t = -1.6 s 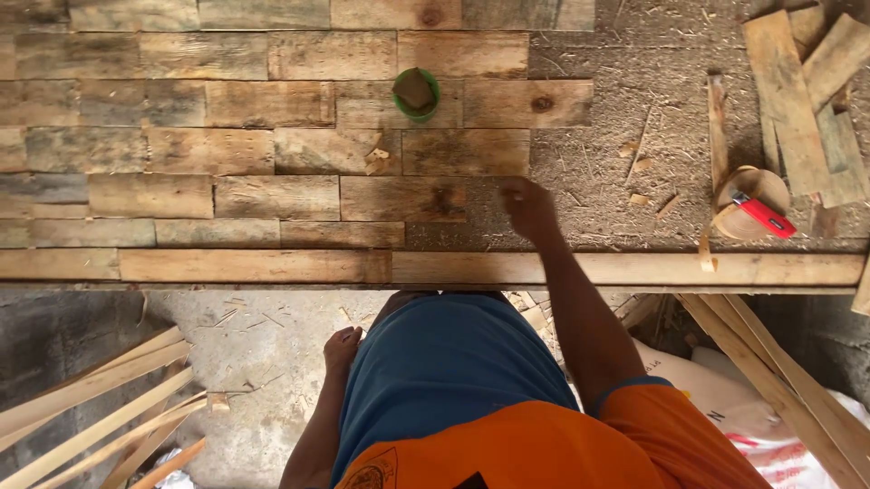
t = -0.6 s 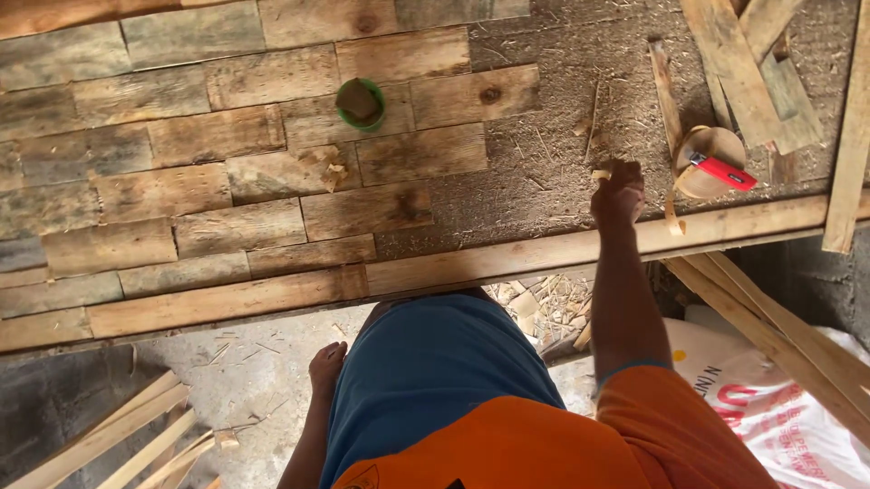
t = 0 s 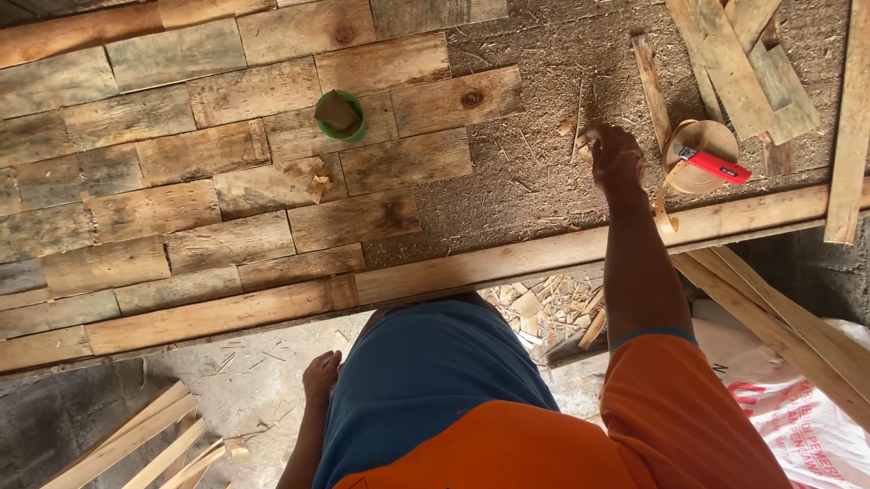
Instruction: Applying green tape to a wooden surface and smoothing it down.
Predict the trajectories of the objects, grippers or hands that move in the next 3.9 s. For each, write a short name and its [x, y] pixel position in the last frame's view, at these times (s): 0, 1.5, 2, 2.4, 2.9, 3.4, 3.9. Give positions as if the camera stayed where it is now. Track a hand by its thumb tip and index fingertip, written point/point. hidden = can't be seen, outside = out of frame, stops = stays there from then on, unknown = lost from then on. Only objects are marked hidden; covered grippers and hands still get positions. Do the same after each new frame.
small brown tape strip: [574, 140] [574, 140] [574, 140] [581, 158] hidden hidden hidden
left hand: [338, 350]/[334, 351] [341, 357]/[335, 358] [342, 357]/[336, 358] [344, 356]/[339, 358] [345, 358]/[341, 360] [350, 367]/[344, 369] [351, 369]/[345, 371]
right hand: [592, 144]/[588, 142] [579, 169]/[585, 149] [598, 146]/[598, 145] [589, 163]/[589, 160] [569, 132]/[568, 131] [582, 124]/[578, 128] [571, 140]/[571, 136]

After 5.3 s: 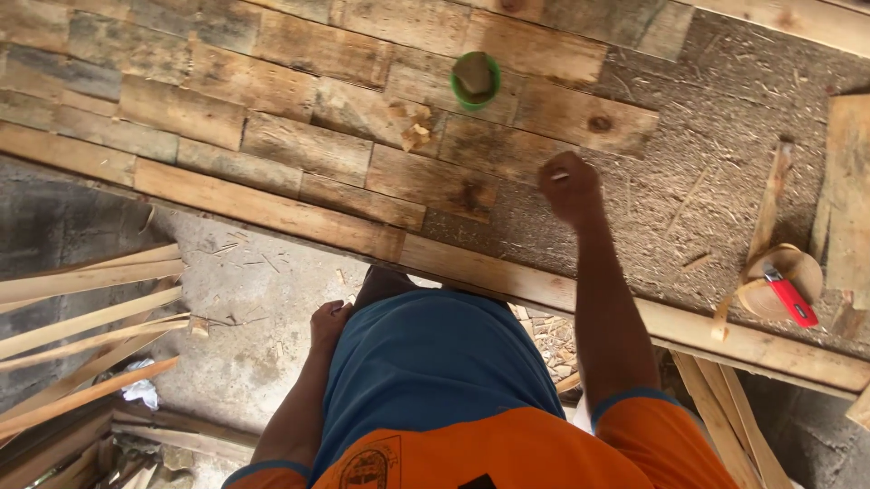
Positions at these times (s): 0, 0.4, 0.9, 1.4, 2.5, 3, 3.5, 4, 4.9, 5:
small brown tape strip: hidden hidden [449, 140] [445, 155] [411, 190] [423, 168] [489, 117] [499, 80] [508, 79] [510, 82]
small brown tape scrap: [559, 175] [453, 151] hidden hidden hidden hidden hidden hidden hidden hidden
left hand: [350, 305]/[342, 303] [332, 291]/[328, 289] [287, 250]/[289, 250] [338, 208]/[342, 207] [414, 181]/[418, 185] [426, 177]/[430, 161] [485, 122]/[487, 100] [500, 80]/[481, 66] [503, 79]/[497, 47] [505, 84]/[499, 54]
right hand: [542, 171]/[548, 169] [442, 152]/[448, 144] [447, 144]/[449, 141] [442, 159]/[448, 158] [409, 194]/[409, 196] [426, 181]/[430, 162] [493, 127]/[494, 124] [515, 78]/[533, 72] [525, 79]/[545, 59] [522, 81]/[542, 56]

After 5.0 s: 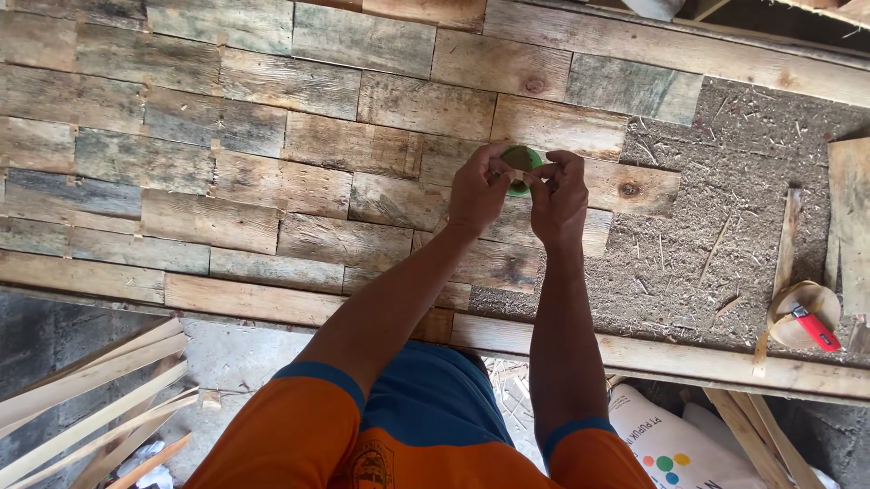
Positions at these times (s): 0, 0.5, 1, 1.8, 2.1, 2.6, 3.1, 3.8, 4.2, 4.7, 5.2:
small brown tape strip: [517, 174] [508, 165] [504, 174] [343, 247] [269, 250] [186, 239] [186, 231] [183, 229] [179, 231] [175, 226] [166, 235]
left hand: [510, 174]/[504, 145] [505, 166]/[483, 147] [498, 177]/[483, 160] [343, 252]/[334, 240] [250, 278]/[232, 269] [215, 273]/[168, 253] [207, 276]/[162, 251] [201, 275]/[164, 249] [199, 275]/[164, 248] [197, 276]/[168, 249] [195, 279]/[156, 253]
right hand: [530, 176]/[549, 156] [513, 165]/[542, 155] [535, 159]/[552, 155] [348, 249]/[354, 249] [270, 248]/[279, 244] [185, 234]/[193, 230] [185, 230]/[190, 225] [183, 227]/[189, 221] [177, 232]/[185, 225] [171, 227]/[181, 215] [173, 236]/[159, 217]

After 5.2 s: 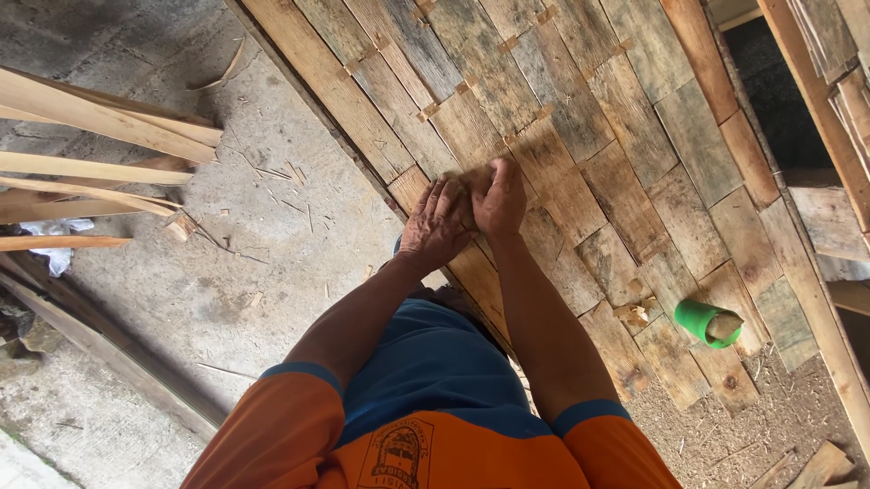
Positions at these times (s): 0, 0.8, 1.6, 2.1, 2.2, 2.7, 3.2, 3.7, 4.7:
small brown tape strip: hidden hidden [617, 325] [623, 332] [626, 333] [652, 369] [686, 385] [713, 356] [730, 376]
left hand: [473, 236]/[466, 188] [481, 236]/[470, 196] [492, 244]/[480, 211] [521, 253]/[514, 222] [544, 273]/[533, 254] [638, 346]/[634, 344] [686, 379]/[684, 375] [703, 351]/[698, 344] [723, 351]/[717, 331]
right hand: [474, 180]/[493, 164] [526, 254]/[531, 238] [611, 332]/[625, 320] [618, 333]/[622, 332] [624, 335]/[627, 334] [674, 393]/[678, 390] [694, 397]/[692, 393] [722, 370]/[736, 376] [743, 388]/[765, 392]

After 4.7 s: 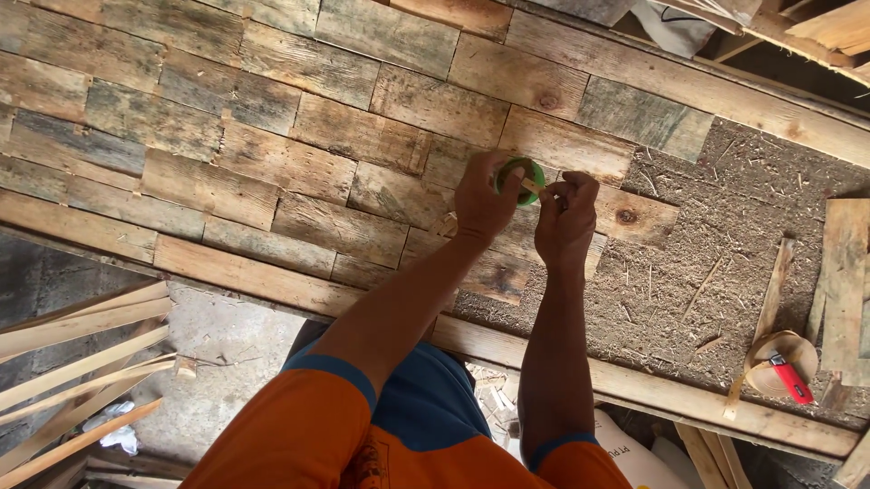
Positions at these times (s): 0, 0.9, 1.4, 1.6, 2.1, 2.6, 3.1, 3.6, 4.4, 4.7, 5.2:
small brown tape strip: [533, 187] [513, 183] [463, 196] [406, 215] [286, 226] [202, 246] [165, 233] [177, 229] [184, 225] [186, 228] [184, 232]
left hand: [513, 168]/[495, 153] [506, 185]/[491, 165] [459, 197]/[440, 177] [400, 209]/[383, 192] [240, 265]/[204, 256] [214, 268]/[194, 255] [213, 275]/[183, 254] [221, 273]/[192, 255] [192, 273]/[159, 259] [194, 264]/[157, 252] [191, 268]/[150, 252]
right hand: [546, 191]/[568, 178] [520, 179]/[538, 172] [476, 192]/[480, 191] [410, 204]/[413, 205] [288, 228]/[293, 223] [202, 242]/[205, 238] [165, 234]/[163, 231] [178, 226]/[176, 225] [182, 220]/[181, 218] [183, 222]/[183, 219] [184, 229]/[185, 225]

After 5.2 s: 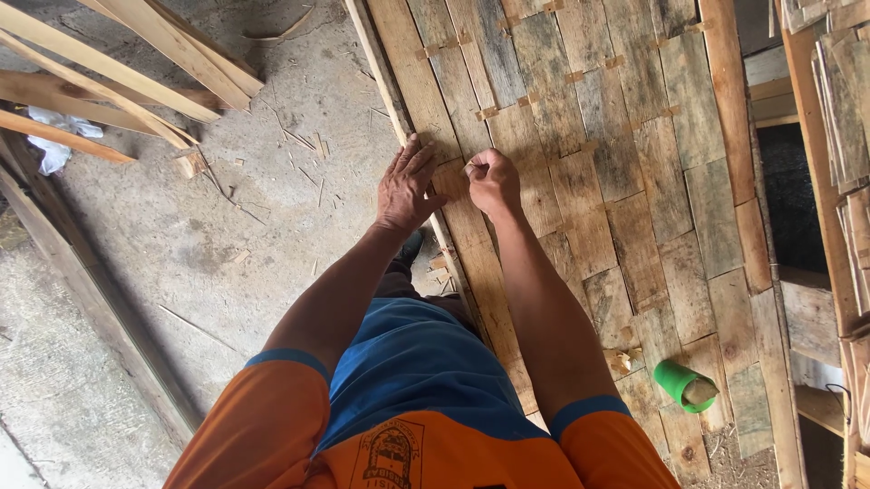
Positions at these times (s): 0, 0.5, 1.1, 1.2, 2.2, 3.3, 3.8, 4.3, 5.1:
small brown tape strip: [466, 168] [464, 169] [463, 171] [463, 171] [441, 171] [439, 170] [439, 166] [438, 165] [445, 176]
left hand: [445, 202]/[435, 153] [445, 204]/[436, 156] [445, 203]/[434, 152] [447, 204]/[433, 152] [452, 204]/[422, 126] [454, 208]/[423, 129] [457, 211]/[424, 130] [456, 215]/[421, 130] [456, 200]/[443, 163]
right hand: [471, 169]/[473, 166] [473, 172]/[469, 167] [470, 175]/[471, 165] [469, 174]/[471, 164] [446, 175]/[443, 173] [441, 167]/[441, 157] [438, 165]/[447, 152] [439, 173]/[446, 154] [470, 196]/[450, 184]

